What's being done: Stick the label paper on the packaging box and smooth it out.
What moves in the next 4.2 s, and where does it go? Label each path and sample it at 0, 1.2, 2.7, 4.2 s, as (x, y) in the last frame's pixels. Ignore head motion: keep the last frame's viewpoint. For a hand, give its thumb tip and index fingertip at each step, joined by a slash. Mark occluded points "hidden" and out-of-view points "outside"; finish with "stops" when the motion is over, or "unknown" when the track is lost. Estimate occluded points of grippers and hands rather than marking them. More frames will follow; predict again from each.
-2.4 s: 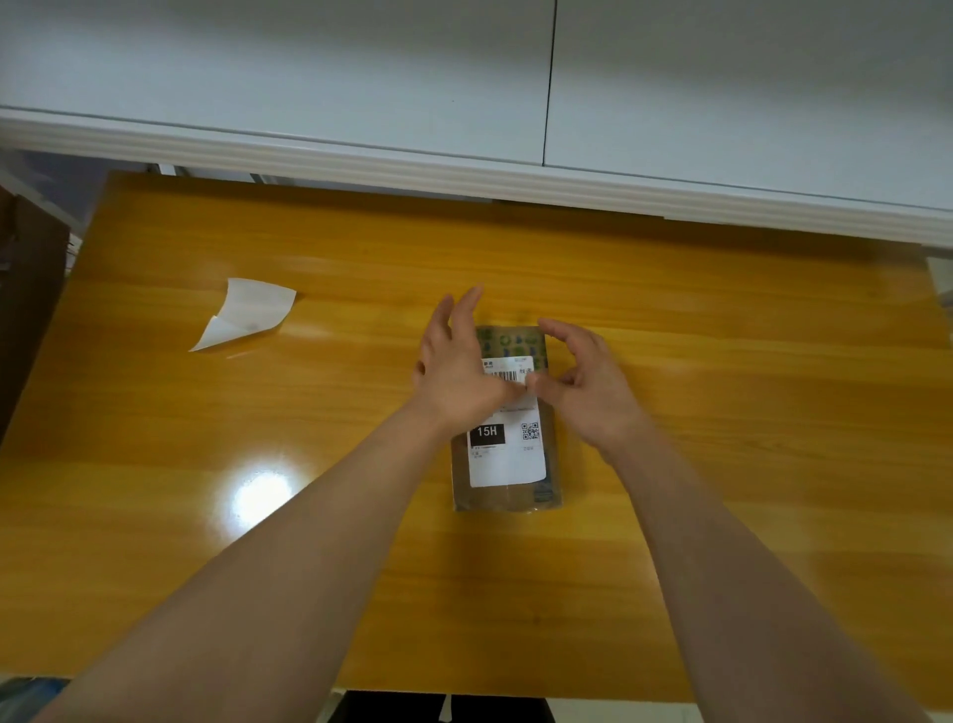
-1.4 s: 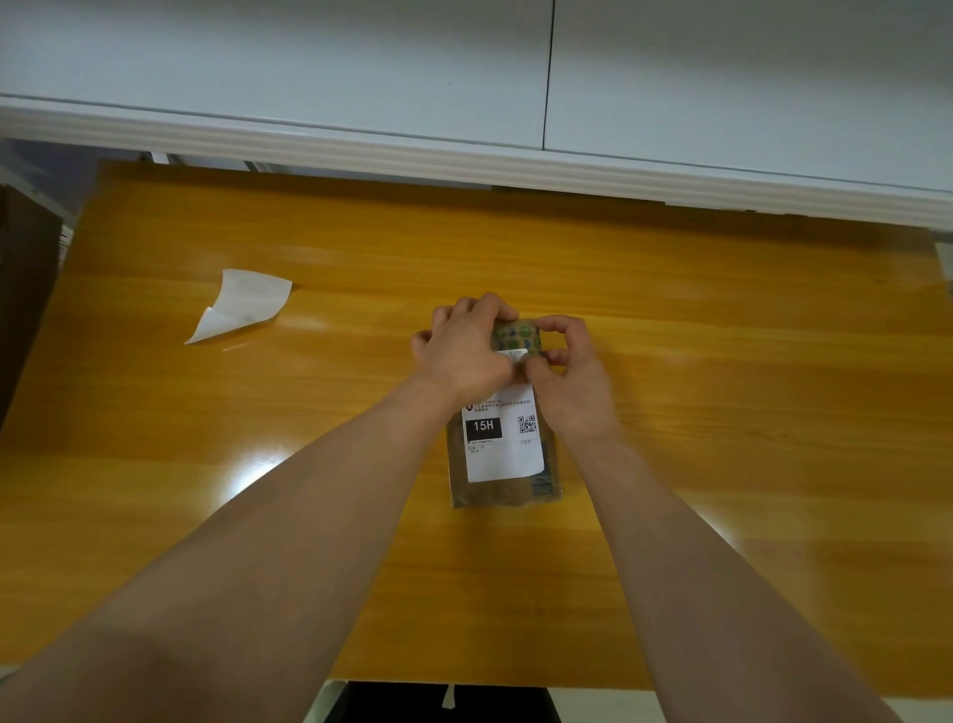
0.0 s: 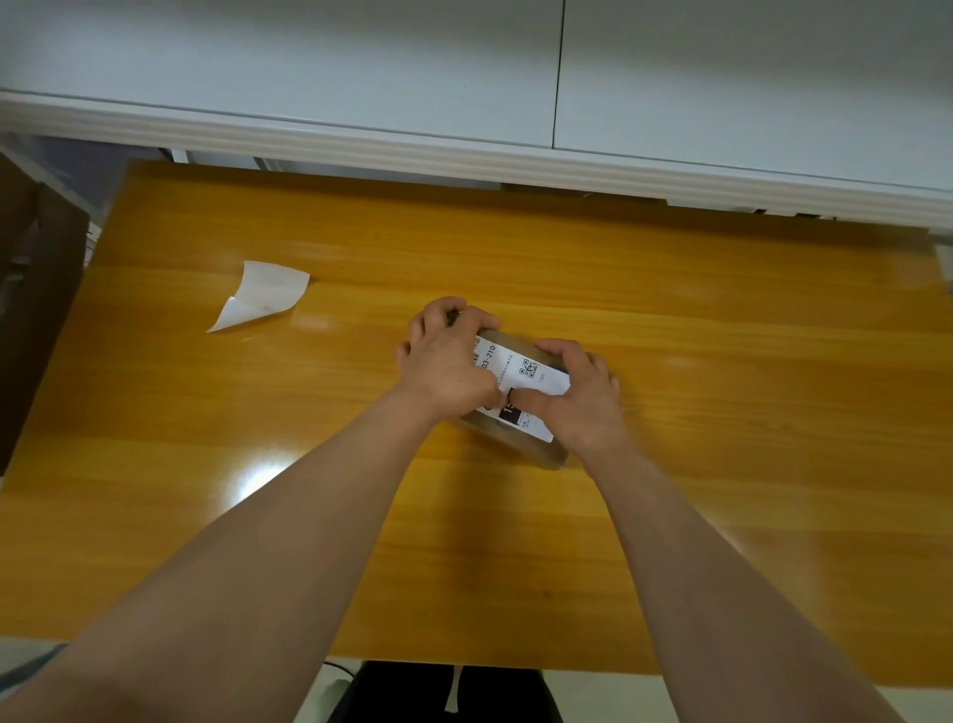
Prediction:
left hand: (502, 395)/(495, 317) (518, 347)/(502, 307) (528, 355)/(519, 336) (551, 363)/(522, 340)
right hand: (512, 391)/(535, 342) (540, 364)/(555, 327) (538, 362)/(533, 346) (561, 364)/(540, 346)

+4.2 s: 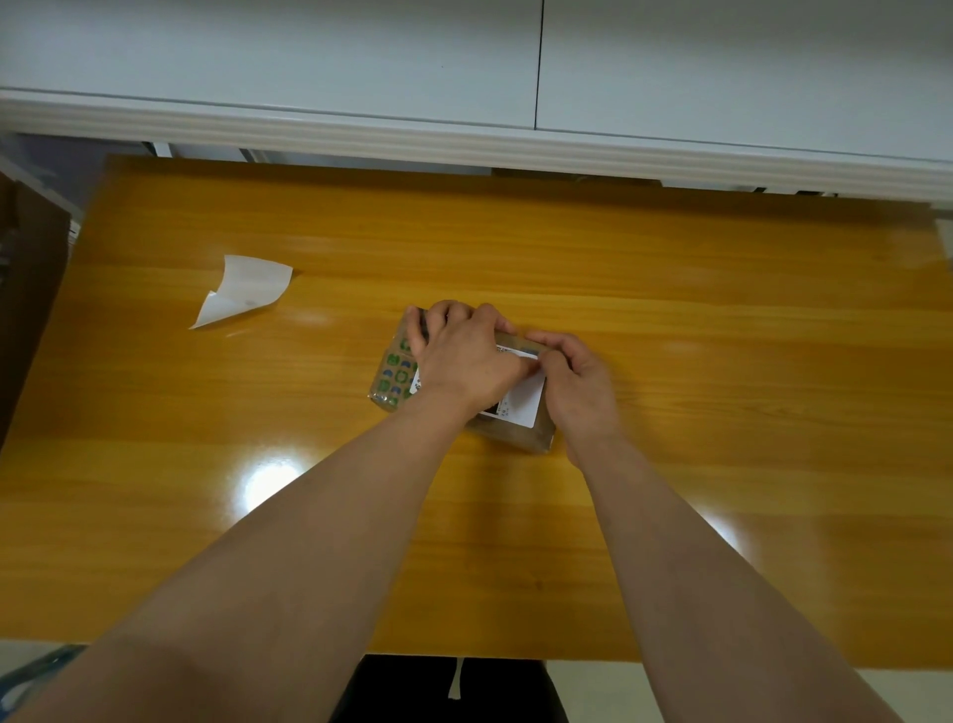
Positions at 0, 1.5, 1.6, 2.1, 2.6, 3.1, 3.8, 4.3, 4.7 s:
cardboard box with white shipping label: (469, 380) (513, 449) (513, 449) (522, 446) (525, 449) (527, 448) (532, 426) (521, 426) (522, 427)
left hand: (537, 352)/(508, 329) (515, 387)/(518, 350) (504, 381)/(511, 353) (534, 388)/(517, 338) (530, 423)/(523, 347) (548, 379)/(533, 342) (509, 353)/(484, 333) (516, 413)/(515, 325) (517, 389)/(516, 330)
right hand: (548, 352)/(526, 334) (520, 374)/(519, 343) (524, 369)/(518, 343) (537, 368)/(545, 330) (532, 412)/(542, 344) (545, 376)/(540, 348) (548, 350)/(559, 317) (501, 423)/(528, 347) (520, 407)/(525, 353)

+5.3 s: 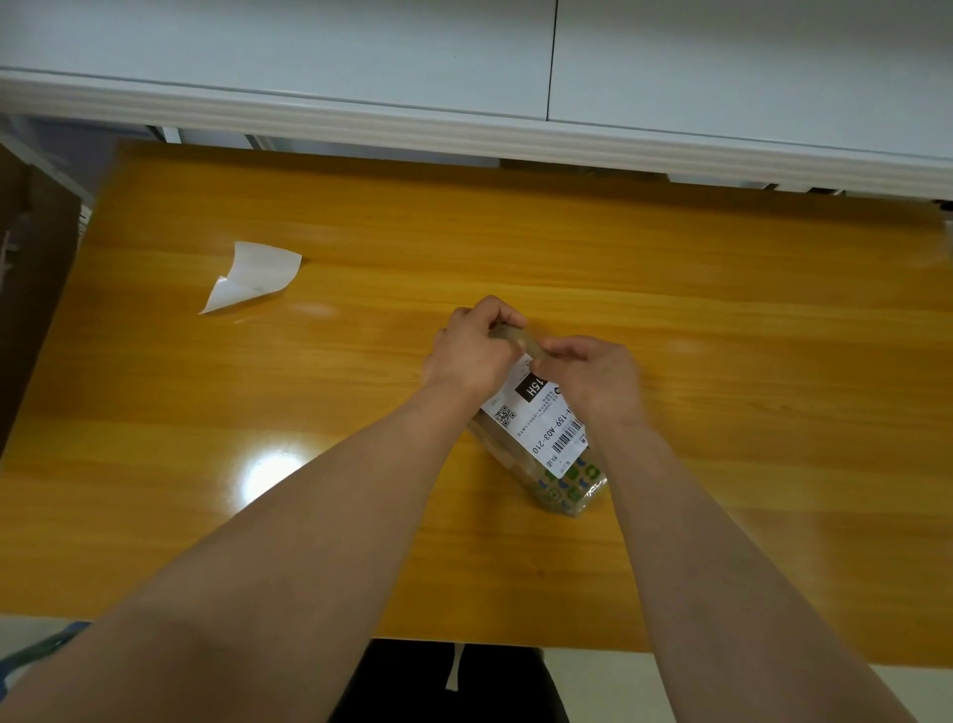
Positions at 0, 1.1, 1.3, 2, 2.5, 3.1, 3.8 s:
left hand: (529, 342)/(537, 318) (545, 391)/(525, 322) (547, 385)/(524, 324) (540, 345)/(525, 325) (566, 401)/(527, 307) (570, 382)/(527, 338) (519, 333)/(527, 335)
right hand: (528, 364)/(536, 345) (529, 404)/(555, 347) (528, 401)/(554, 348) (551, 363)/(561, 352) (563, 413)/(575, 356) (578, 378)/(578, 354) (581, 358)/(583, 341)

